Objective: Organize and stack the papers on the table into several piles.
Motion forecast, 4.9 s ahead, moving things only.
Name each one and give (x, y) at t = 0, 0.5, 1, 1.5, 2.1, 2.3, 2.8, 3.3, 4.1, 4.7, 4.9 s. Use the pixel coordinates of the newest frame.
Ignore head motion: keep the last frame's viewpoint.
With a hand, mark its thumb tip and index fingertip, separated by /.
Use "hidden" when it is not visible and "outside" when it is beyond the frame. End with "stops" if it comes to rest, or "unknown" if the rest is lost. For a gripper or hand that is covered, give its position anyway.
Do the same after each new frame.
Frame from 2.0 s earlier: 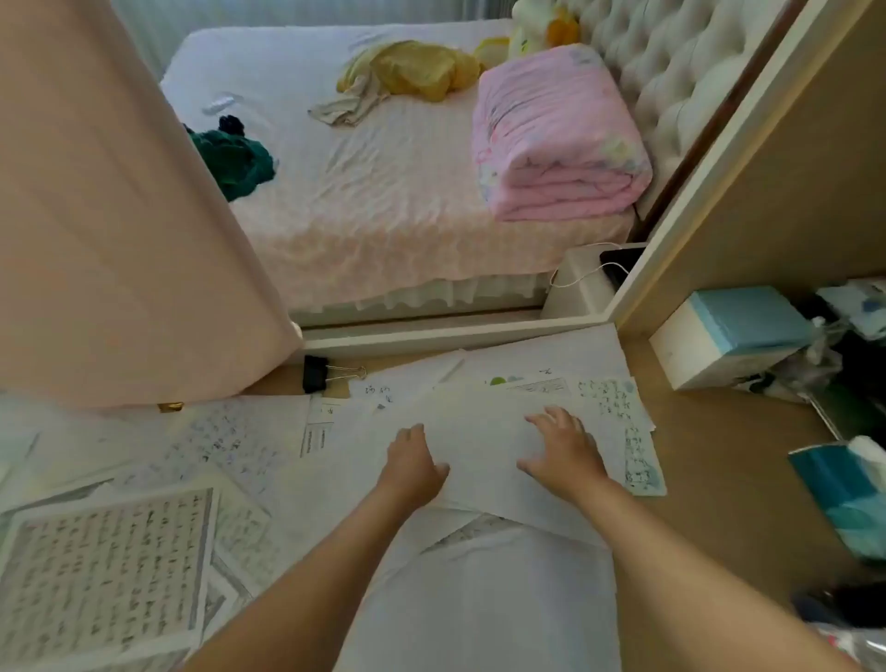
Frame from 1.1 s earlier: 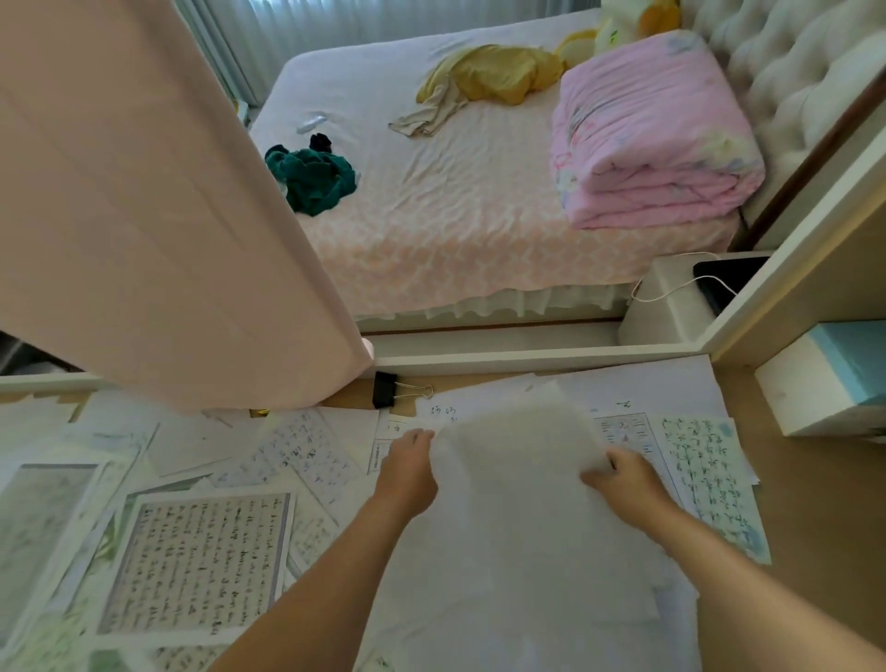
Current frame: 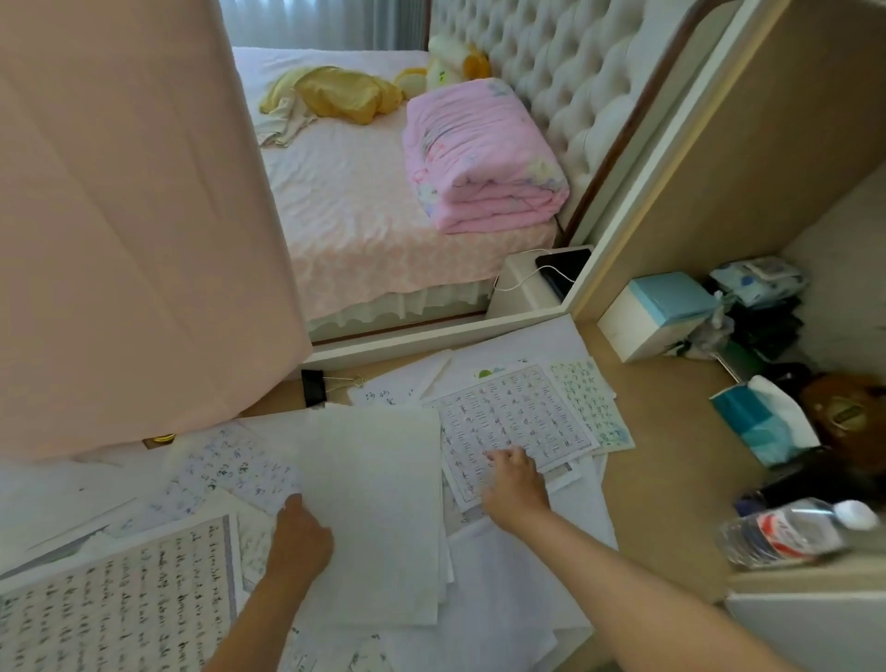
bunch of off-white blank sheets: (371, 513) (358, 493) (358, 493) (358, 493) (358, 493) (358, 493) hidden hidden hidden hidden hidden
grid-printed practice sheets: (509, 430) (505, 433) (507, 459) (533, 437) (486, 442) (426, 467) (378, 520) (339, 508) (331, 493) stops
sheets with green calligraphy: hidden hidden hidden hidden (527, 421) (527, 421) (527, 421) (513, 421) (489, 473) (486, 481) (467, 439)
left hand: (321, 529)/(301, 500) (483, 487)/(482, 436) (489, 447)/(469, 387) (511, 394)/(507, 387) (457, 417)/(445, 409) (390, 449)/(367, 452) (339, 518)/(317, 510) (292, 522)/(270, 501) (433, 449)/(414, 414) (468, 435)/(468, 433) (440, 430)/(441, 415)
right hand: (490, 483)/(491, 453) (537, 479)/(527, 450) (578, 430)/(608, 402) (604, 387)/(596, 391) (519, 427)/(525, 417) (471, 458)/(469, 452) (431, 507)/(444, 486) (464, 496)/(490, 439) (487, 543)/(469, 513) (533, 481)/(545, 432) (531, 446)/(568, 420)

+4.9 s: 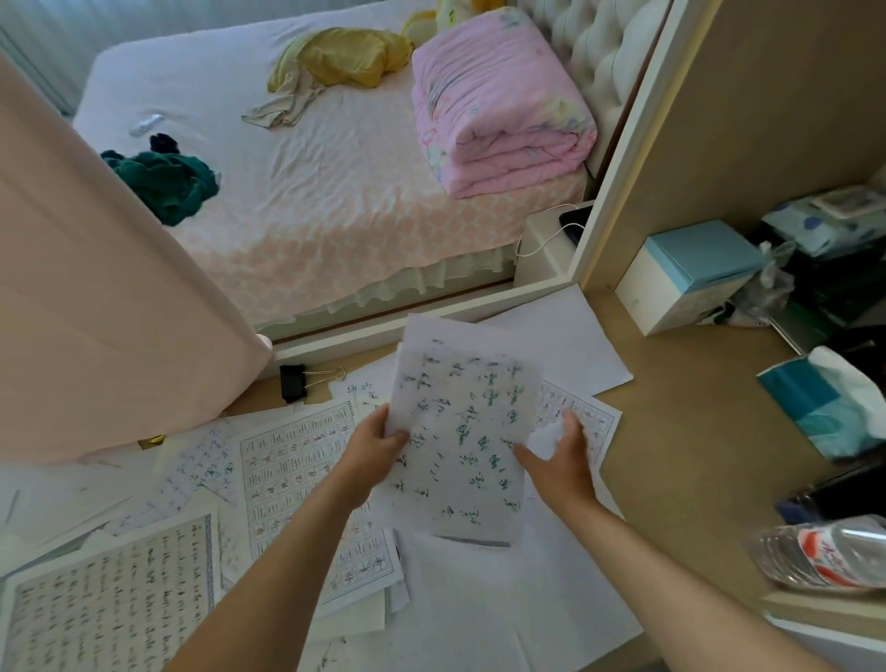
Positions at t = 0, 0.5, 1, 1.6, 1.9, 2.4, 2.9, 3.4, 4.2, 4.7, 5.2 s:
sheets with green calligraphy: (461, 430) (382, 465) (310, 501) (295, 505) stops
stack of white papers with a small mark: (554, 589) (554, 589) (554, 589) (554, 589) (575, 545) (553, 559) (532, 556) (544, 542) (546, 475) (528, 469) (494, 471)
left hand: (406, 431)/(409, 413) (317, 479)/(296, 458) (294, 571)/(286, 519) (405, 577)/(404, 489) (427, 493)/(405, 444) (436, 501)/(415, 455) (464, 452)/(466, 455) (457, 435)/(464, 433) (462, 413)/(448, 373) (488, 442)/(464, 440) (434, 474)/(437, 453)
right hand: (513, 445)/(562, 412) (414, 475)/(423, 455) (365, 522)/(378, 480) (427, 568)/(450, 548) (498, 508)/(498, 510) (571, 505)/(585, 470) (541, 491)/(544, 475) (563, 492)/(576, 463) (574, 453)/(580, 443) (569, 471)/(590, 447) (528, 451)/(561, 421)

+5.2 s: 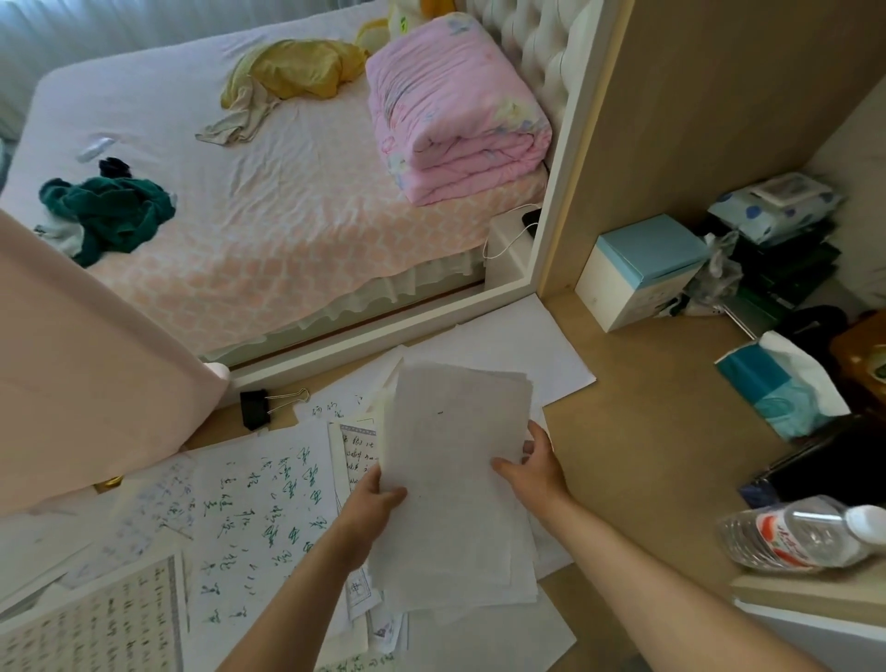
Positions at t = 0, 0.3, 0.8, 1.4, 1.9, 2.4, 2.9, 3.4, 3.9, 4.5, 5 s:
stack of white papers with a small mark: (457, 485) (469, 504) (470, 519) (295, 549) (279, 562) (300, 552) (355, 541) (417, 534) (380, 480) (386, 537) (401, 522)
left hand: (401, 492)/(404, 470) (415, 492)/(391, 464) (419, 483)/(419, 469) (224, 540)/(208, 523) (228, 562)/(205, 546) (242, 546)/(220, 506) (305, 533)/(272, 499) (313, 542)/(304, 523) (319, 473)/(307, 455) (307, 499)/(277, 485) (280, 467)/(282, 460)
right hand: (494, 460)/(527, 426) (520, 474)/(515, 467) (514, 486)/(516, 468) (343, 500)/(338, 473) (331, 528)/(356, 495) (347, 530)/(348, 510) (403, 525)/(419, 493) (460, 511)/(453, 490) (440, 475)/(447, 441) (449, 494)/(461, 441) (461, 495)/(462, 447)

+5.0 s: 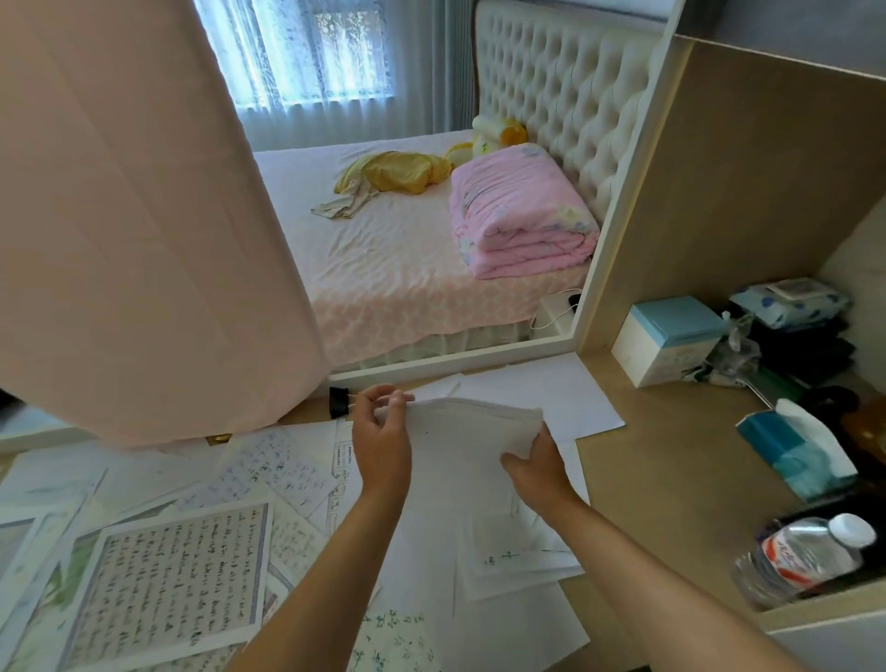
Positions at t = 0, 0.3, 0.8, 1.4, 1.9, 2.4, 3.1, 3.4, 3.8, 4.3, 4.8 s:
stack of white papers with a small mark: (468, 450) (466, 449) (458, 450) (447, 442) (430, 465) (430, 468) (492, 441) (581, 502) (623, 514) (633, 503) (633, 503)
stack of plain white papers: (547, 391) (547, 391) (547, 391) (547, 391) (547, 391) (547, 391) (547, 391) (547, 391) (547, 391) (547, 391) (500, 366)
left hand: (395, 393)/(397, 389) (425, 407)/(392, 386) (409, 429)/(405, 405) (365, 423)/(359, 408) (345, 431)/(343, 426) (343, 436)/(349, 427) (451, 410)/(457, 388) (527, 469)/(525, 462) (597, 511)/(573, 472) (484, 453)/(472, 418) (407, 478)/(399, 424)
right hand: (508, 456)/(514, 416) (512, 437)/(512, 411) (511, 438)/(543, 390) (512, 435)/(515, 414) (497, 474)/(495, 452) (489, 466)/(492, 445) (541, 455)/(560, 441) (629, 508)/(636, 491) (646, 530)/(655, 472) (520, 453)/(524, 424) (511, 441)/(498, 416)

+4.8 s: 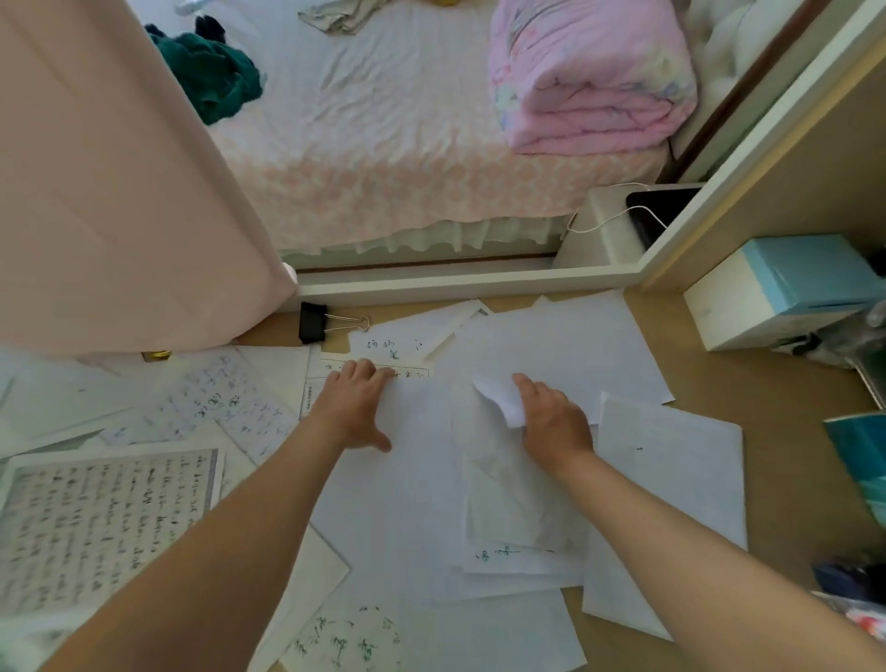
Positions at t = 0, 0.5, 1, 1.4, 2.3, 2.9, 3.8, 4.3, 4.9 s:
stack of plain white papers: (561, 367) (319, 475) (157, 522) outside hidden (691, 561) (462, 506) (352, 595) (473, 574)
left hand: (394, 441)/(390, 367) (318, 394)/(325, 392) (321, 436)/(328, 432) (273, 416)/(290, 464) (306, 489)/(316, 460) (452, 410)/(452, 374) (370, 461)/(380, 434) (399, 469)/(383, 438) (416, 423)/(416, 402)
right hand: (534, 411)/(521, 374) (479, 486)/(447, 499) (502, 465)/(456, 437) (477, 522)/(414, 519) (447, 473)/(456, 464) (628, 462)/(627, 439) (502, 462)/(521, 415) (500, 450)/(545, 424) (508, 441)/(550, 408)

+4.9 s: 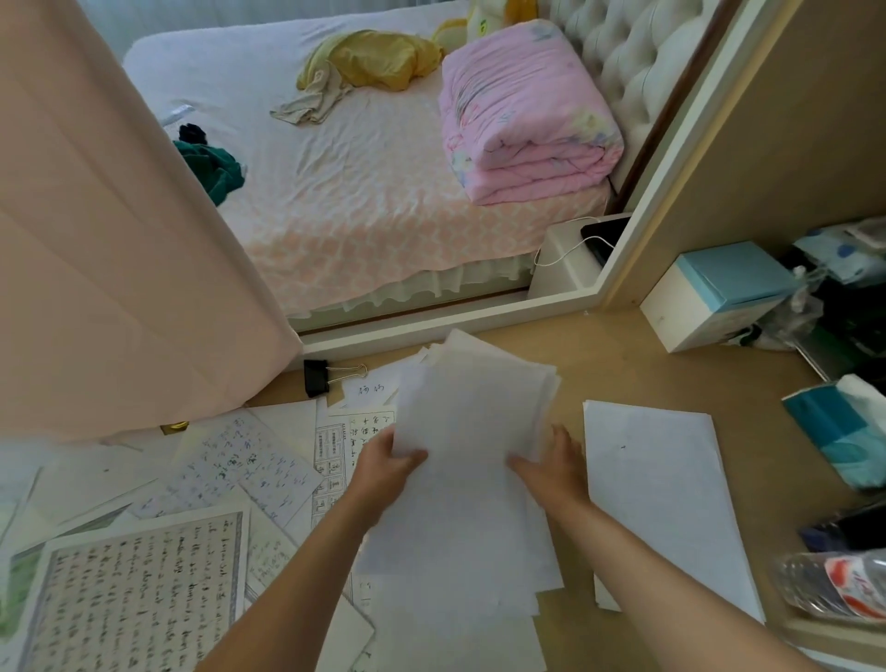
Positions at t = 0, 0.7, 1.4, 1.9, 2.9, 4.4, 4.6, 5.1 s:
stack of plain white papers: (468, 471) (480, 515) (494, 535) (451, 539) (341, 449) (332, 511) (337, 513) (474, 496)
left hand: (422, 451)/(419, 432) (392, 536)/(361, 476) (389, 467)/(383, 464) (413, 496)/(396, 484) (294, 465)/(267, 440) (277, 498)/(254, 475) (268, 513)/(250, 491) (409, 479)/(411, 461)
right hand: (505, 455)/(539, 421) (522, 485)/(526, 473) (547, 508)/(546, 497) (489, 501)/(490, 483) (412, 458)/(410, 452) (388, 506)/(407, 458) (403, 508)/(410, 464) (542, 493)/(543, 466)

